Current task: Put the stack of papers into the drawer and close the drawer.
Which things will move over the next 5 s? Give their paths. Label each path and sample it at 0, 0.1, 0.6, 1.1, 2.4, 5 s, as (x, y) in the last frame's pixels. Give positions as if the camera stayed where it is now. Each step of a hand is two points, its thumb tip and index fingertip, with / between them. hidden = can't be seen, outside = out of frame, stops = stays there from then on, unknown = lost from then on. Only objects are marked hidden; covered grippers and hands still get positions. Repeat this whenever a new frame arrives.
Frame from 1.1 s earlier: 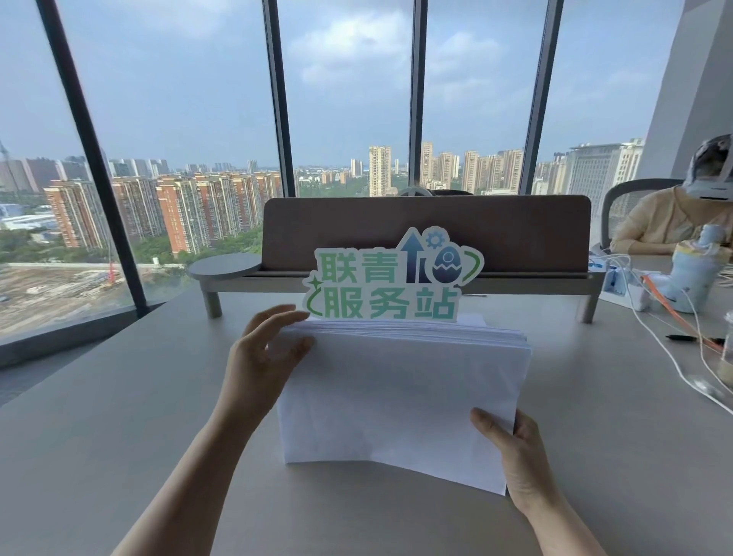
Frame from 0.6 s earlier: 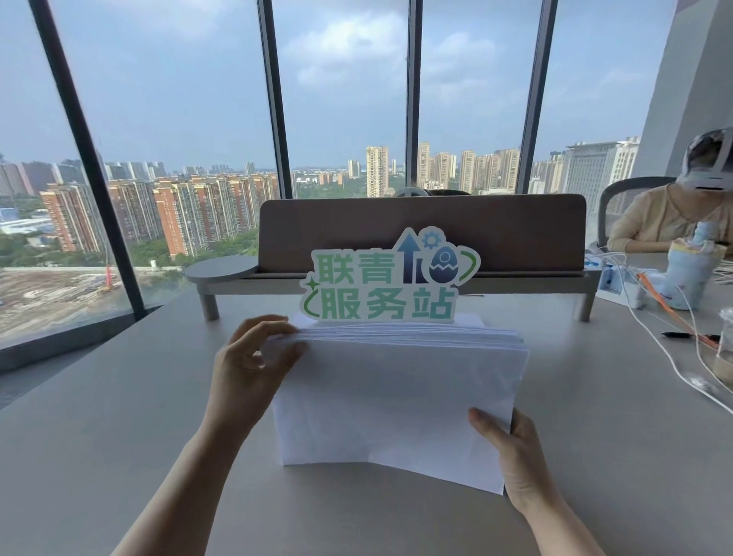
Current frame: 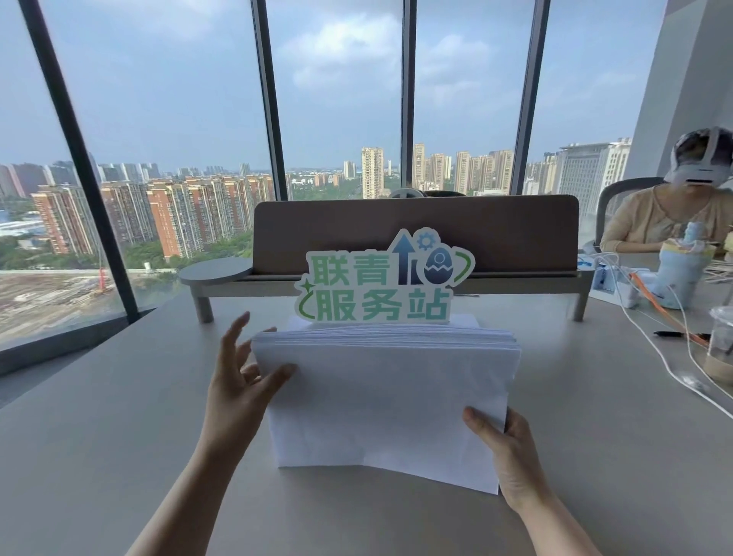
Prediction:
stack of white papers: (387, 405) (386, 406) (383, 369) (378, 383) (101, 447) outside
left hand: (296, 371)/(260, 318) (311, 392)/(284, 347) (316, 370)/(306, 370) (314, 397)/(303, 387) (13, 507)/(15, 508) unknown
right hand: (459, 418)/(455, 407) (458, 419)/(454, 407) (455, 391)/(454, 385) (448, 397)/(448, 390) (257, 415)/(252, 394) outside

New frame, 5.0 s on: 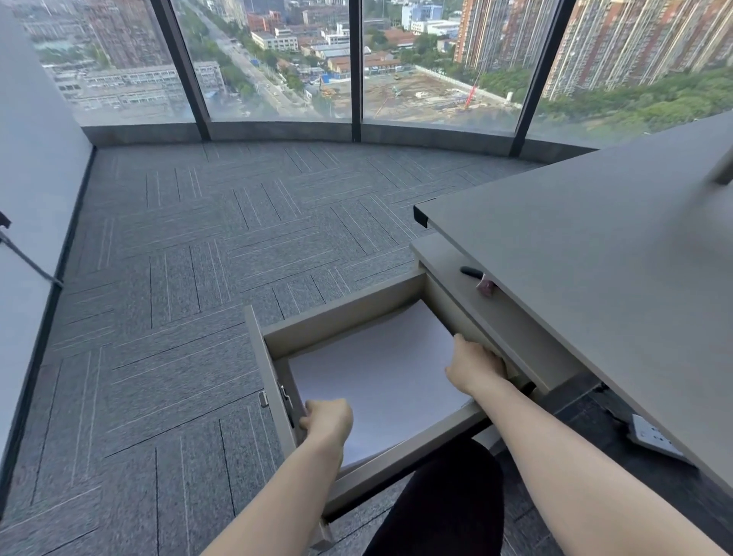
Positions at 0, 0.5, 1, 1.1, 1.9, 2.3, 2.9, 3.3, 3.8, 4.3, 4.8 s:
gray cabinet drawer: (378, 387) (378, 387) (378, 387) (378, 387) (374, 389) (374, 392) (388, 378) (406, 369) (433, 349) (459, 338) (467, 328)
right hand: (459, 363)/(458, 353) (464, 367)/(458, 348) (427, 343)/(426, 356) (403, 349)/(405, 368) (255, 464)/(226, 494) (288, 455)/(247, 487) (321, 438)/(286, 458) (364, 416)/(327, 434) (434, 401)/(396, 408) (492, 398)/(471, 396) (515, 406)/(510, 388)

